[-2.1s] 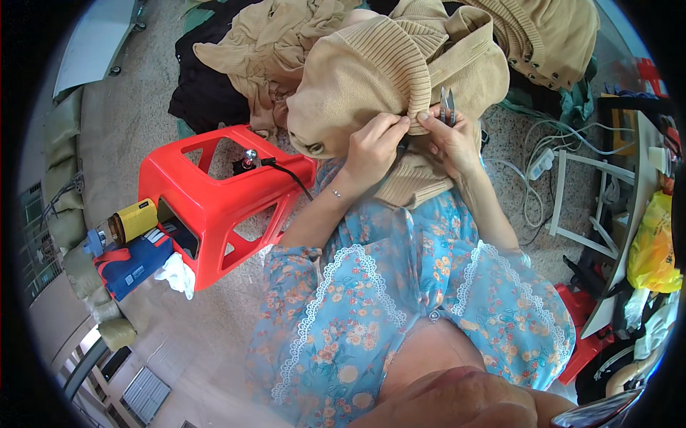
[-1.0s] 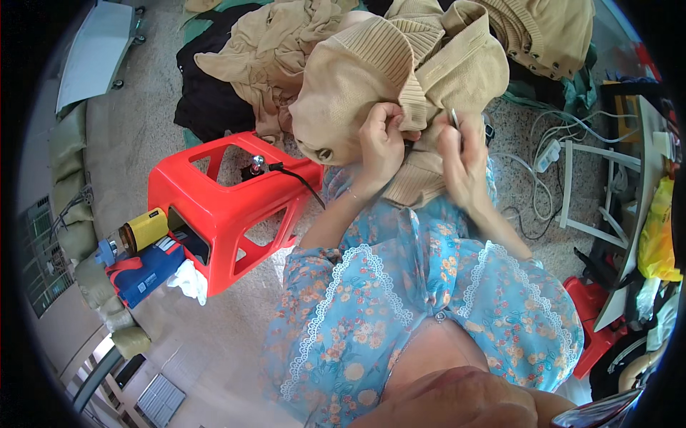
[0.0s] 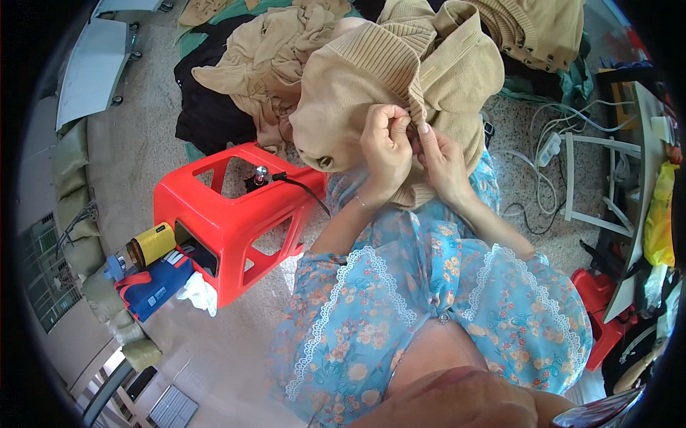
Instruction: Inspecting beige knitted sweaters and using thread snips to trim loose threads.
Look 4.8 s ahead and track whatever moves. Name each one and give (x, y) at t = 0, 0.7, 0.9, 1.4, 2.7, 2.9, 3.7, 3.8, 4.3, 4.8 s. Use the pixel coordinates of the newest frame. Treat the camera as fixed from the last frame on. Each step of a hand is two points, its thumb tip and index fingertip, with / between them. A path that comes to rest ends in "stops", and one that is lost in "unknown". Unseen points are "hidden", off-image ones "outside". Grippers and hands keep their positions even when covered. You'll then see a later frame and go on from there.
metal thread snips: (417, 135) (494, 117) (502, 110) (440, 81) (506, 74) (491, 92) (477, 105) (476, 102) (473, 102) (412, 130)
left hand: (402, 117)/(400, 116) (359, 110)/(374, 117) (356, 113)/(372, 121) (351, 127)/(348, 131) (329, 131)/(325, 99) (390, 127)/(385, 106) (416, 138)/(410, 123) (413, 136)/(408, 123) (401, 123)/(398, 121) (397, 123)/(395, 126)
right hand: (423, 124)/(414, 151) (509, 103)/(482, 107) (519, 105)/(489, 106) (420, 90)/(431, 77) (486, 73)/(483, 71) (470, 88)/(469, 85) (465, 98)/(471, 100) (463, 96)/(469, 97) (461, 94)/(466, 96) (419, 122)/(410, 144)

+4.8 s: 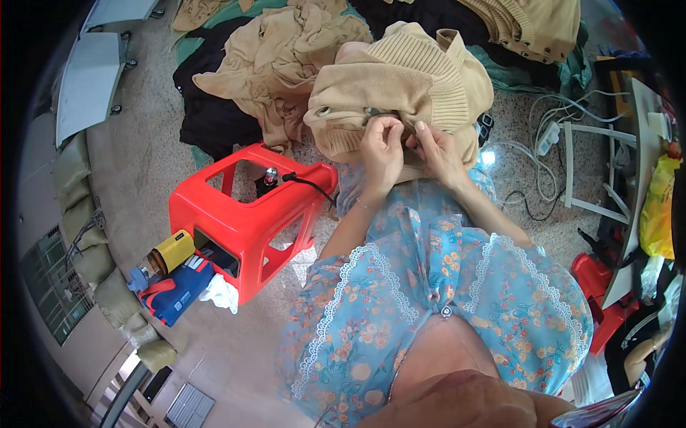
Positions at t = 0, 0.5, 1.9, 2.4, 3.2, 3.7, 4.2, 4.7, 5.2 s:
metal thread snips: (413, 132) (406, 135) (382, 133) (411, 119) (398, 111) (388, 120) (392, 110) (380, 119) (368, 123)
left hand: (398, 125)/(396, 127) (392, 122)/(393, 123) (360, 120)/(359, 123) (351, 119)/(346, 121) (363, 133)/(358, 121) (363, 131)/(357, 116) (365, 129)/(357, 115) (360, 128)/(355, 118) (353, 134)/(352, 128)
right hand: (420, 125)/(412, 145) (412, 128)/(411, 154) (387, 120)/(381, 151) (419, 101)/(399, 124) (401, 95)/(379, 110) (376, 130)/(374, 117) (377, 116)/(379, 119) (371, 124)/(373, 119) (359, 127)/(360, 125)

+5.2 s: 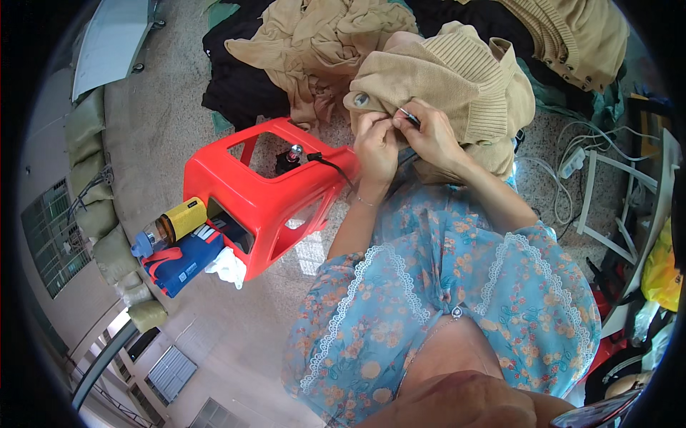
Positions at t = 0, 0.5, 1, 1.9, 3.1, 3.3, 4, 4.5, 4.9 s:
metal thread snips: (409, 117) (425, 107) (410, 126) (408, 123) (481, 89) (426, 110) (423, 98) (402, 135) (392, 136)
left hand: (391, 125)/(392, 119) (395, 114)/(391, 111) (394, 114)/(390, 113) (395, 118)/(392, 116) (402, 130)/(394, 119) (400, 132)/(390, 121) (388, 130)/(387, 124) (376, 124)/(377, 125) (377, 128)/(375, 127)
right hand: (400, 119)/(401, 117) (414, 109)/(409, 120) (414, 121)/(416, 138) (410, 119)/(413, 137) (474, 95)/(471, 82) (411, 109)/(407, 110) (409, 99)/(402, 102) (401, 123)/(400, 145) (394, 133)/(399, 154)

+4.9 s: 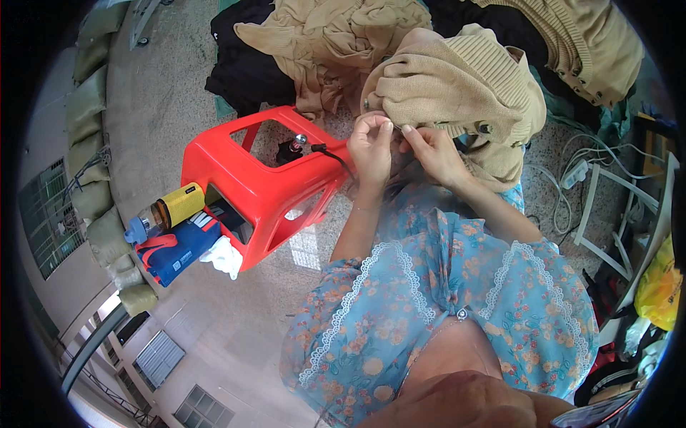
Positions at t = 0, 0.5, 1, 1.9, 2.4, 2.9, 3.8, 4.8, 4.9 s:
beige knitted cardigan: (454, 94) (451, 93) (454, 91) (454, 89) (455, 86) (453, 89) (455, 93) (458, 81) (457, 74)
metal thread snips: (403, 132) (402, 126) (457, 107) (440, 115) (441, 111) (439, 119) (422, 128) (454, 98) (454, 93)
left hand: (388, 122)/(386, 121) (389, 125)/(389, 127) (376, 105)/(370, 90) (417, 132)/(409, 122) (413, 129)/(411, 121) (406, 126)/(407, 124) (406, 116)/(406, 116) (413, 105)/(417, 102) (412, 105)/(415, 101)
right hand: (406, 129)/(408, 151) (406, 123)/(410, 145) (434, 103)/(439, 110) (426, 119)/(426, 108) (426, 113)/(429, 106) (425, 118)/(427, 111) (427, 124)/(421, 149) (433, 101)/(434, 105) (433, 96)/(433, 103)

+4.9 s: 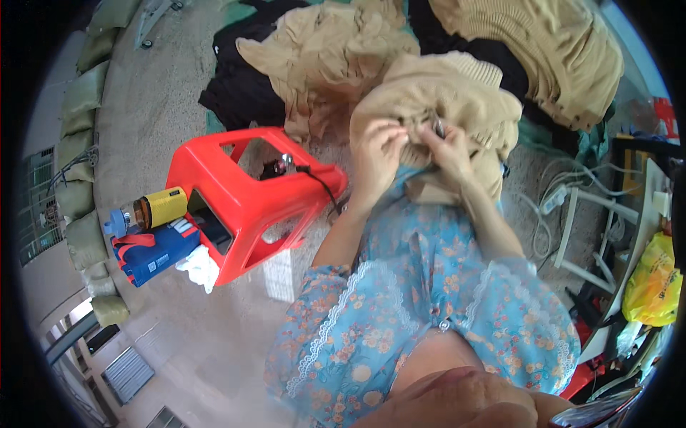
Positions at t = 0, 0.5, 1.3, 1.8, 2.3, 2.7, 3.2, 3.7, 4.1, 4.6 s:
beige knitted cardigan: (442, 109) (440, 116) (441, 119) (440, 123) (439, 124) (438, 121) (436, 128) (446, 122) (449, 122) (439, 115)
metal thread snips: (438, 126) (436, 132) (417, 151) (410, 148) (413, 147) (436, 148) (479, 147) (471, 139) (469, 135) (433, 126)
left hand: (399, 136)/(402, 133) (405, 142)/(406, 141) (395, 132)/(397, 131) (399, 141)/(400, 142) (398, 143)/(400, 144) (364, 148)/(357, 147) (384, 146)/(379, 141) (406, 144)/(398, 128) (390, 135)/(382, 124) (402, 143)/(390, 129)
right hand: (419, 129)/(418, 136) (420, 130)/(421, 141) (426, 144)/(413, 166) (418, 145)/(409, 170) (421, 145)/(413, 168) (423, 154)/(432, 131) (473, 145)/(468, 129) (453, 130)/(459, 119) (462, 129)/(465, 113) (414, 129)/(414, 133)

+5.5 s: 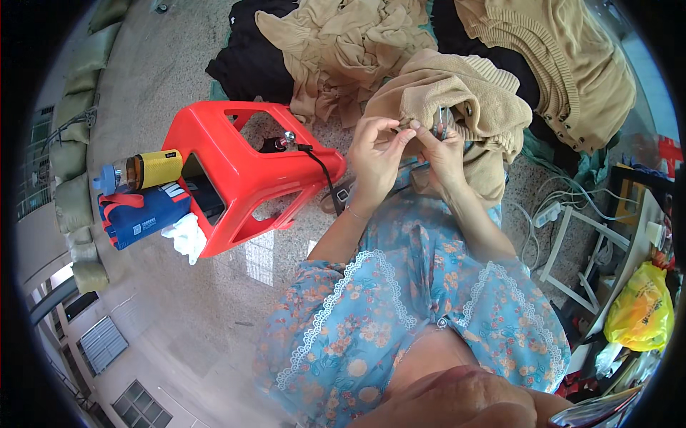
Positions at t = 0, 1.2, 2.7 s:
metal thread snips: (442, 122) (445, 129) (437, 150)
left hand: (406, 132)/(395, 119) (397, 127)/(398, 128) (348, 124)/(358, 125)
right hand: (415, 124)/(421, 131) (423, 127)/(421, 130) (423, 141)/(434, 126)

